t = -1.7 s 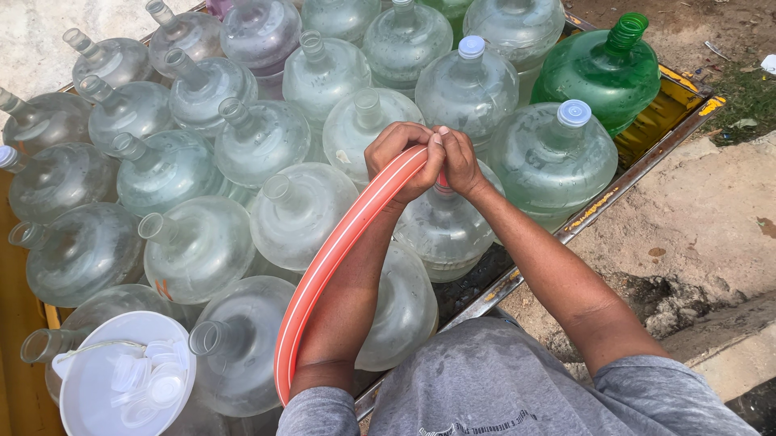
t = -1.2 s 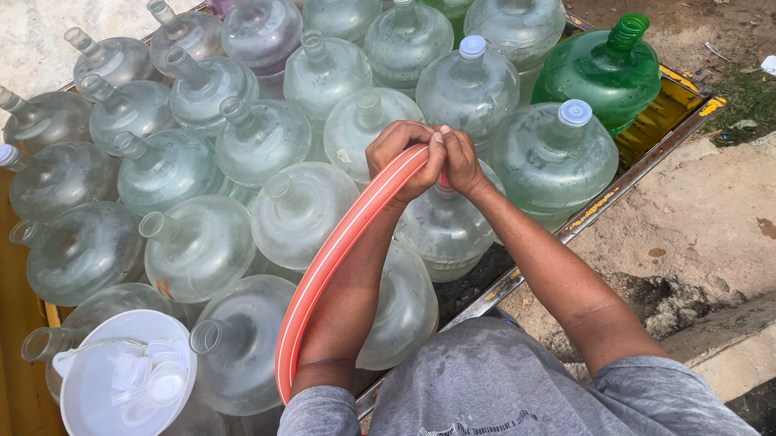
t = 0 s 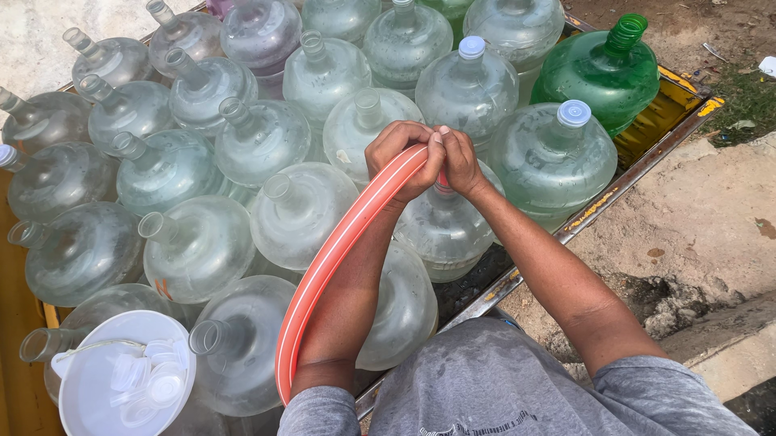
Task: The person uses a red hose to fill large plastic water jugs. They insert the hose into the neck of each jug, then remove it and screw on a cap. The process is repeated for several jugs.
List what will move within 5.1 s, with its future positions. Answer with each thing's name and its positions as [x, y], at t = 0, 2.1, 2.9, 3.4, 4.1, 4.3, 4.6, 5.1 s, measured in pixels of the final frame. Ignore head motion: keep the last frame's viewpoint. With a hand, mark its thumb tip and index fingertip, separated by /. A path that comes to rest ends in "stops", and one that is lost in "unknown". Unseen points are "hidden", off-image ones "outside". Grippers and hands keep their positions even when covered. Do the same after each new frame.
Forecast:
right hand: [447, 128]/[430, 146] [446, 128]/[428, 145] [447, 127]/[429, 146] [445, 128]/[430, 147] [447, 116]/[444, 140] stops

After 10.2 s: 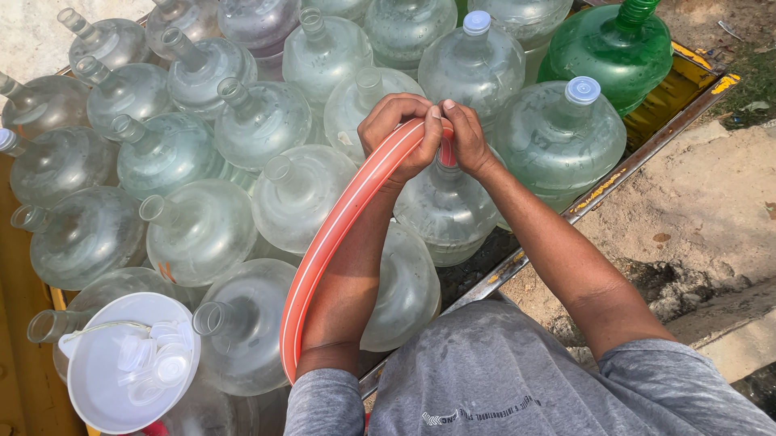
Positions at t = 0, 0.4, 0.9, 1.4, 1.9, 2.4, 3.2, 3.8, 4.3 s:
red hose with white stripes: [331, 230] [330, 230] [330, 231] [332, 229] [333, 230] [334, 229] [375, 295] [362, 255] [340, 225]
pale blue jug cap: hidden hidden hidden hidden hidden hidden hidden [216, 202] [485, 99]
left hand: [434, 108]/[426, 113] [433, 109]/[425, 113] [432, 110]/[424, 113] [434, 108]/[427, 114] [438, 107]/[428, 112] [439, 107]/[431, 112] [442, 170]/[434, 163] [455, 147]/[446, 141] [451, 121]/[440, 121]
right hand: [451, 102]/[437, 126] [451, 102]/[436, 127] [449, 102]/[435, 126] [451, 102]/[437, 127] [453, 100]/[438, 125] [460, 93]/[445, 117] [201, 314]/[188, 315] [224, 209]/[221, 191] [482, 98]/[486, 98]

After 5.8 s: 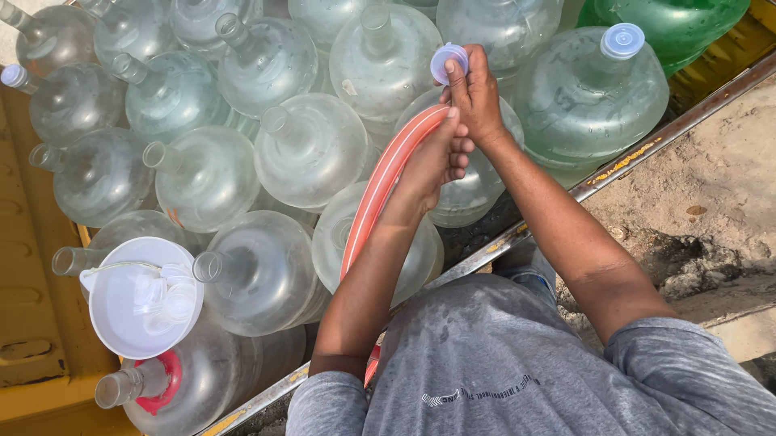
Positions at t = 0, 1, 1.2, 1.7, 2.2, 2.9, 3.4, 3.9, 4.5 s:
red hose with white stripes: [373, 200] [402, 216] hidden hidden hidden hidden hidden hidden [414, 224]
pale blue jug cap: [450, 64] outside outside outside outside outside outside hidden hidden
left hand: [452, 110]/[468, 130] outside outside outside unknown
right hand: [450, 60]/[455, 62] [412, 133]/[419, 119] [413, 152]/[416, 137] [421, 138]/[423, 125] [405, 144]/[408, 132] [417, 139]/[419, 131] [422, 135]/[424, 128] [407, 131]/[410, 127] [414, 103]/[418, 114]

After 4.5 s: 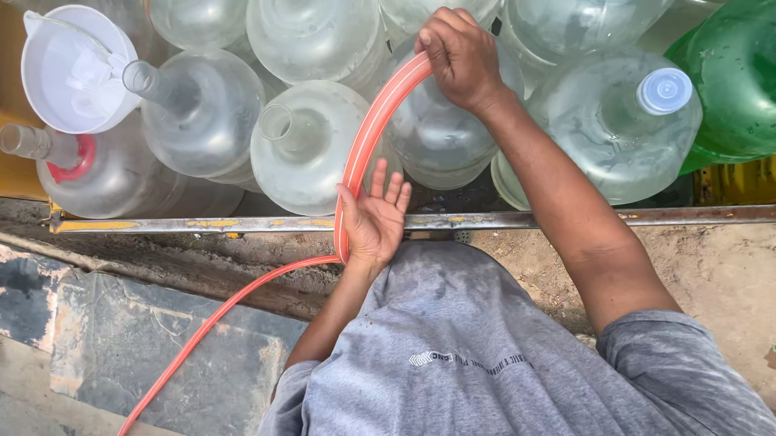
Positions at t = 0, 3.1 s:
red hose with white stripes: [360, 157] [300, 79]
left hand: [340, 185]/[362, 160] [99, 9]/[104, 6]
right hand: [422, 29]/[427, 47] outside

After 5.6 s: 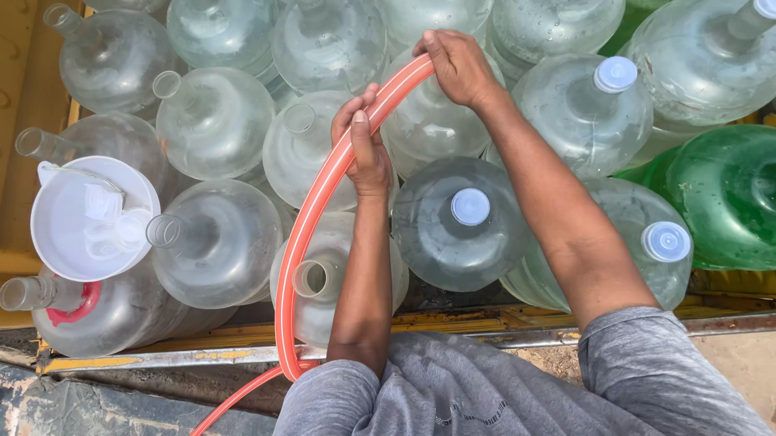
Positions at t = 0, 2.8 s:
red hose with white stripes: [318, 200] [336, 187]
left hand: [357, 108]/[354, 91] [442, 27]/[442, 18]
right hand: [436, 27]/[428, 50] [470, 8]/[462, 40]

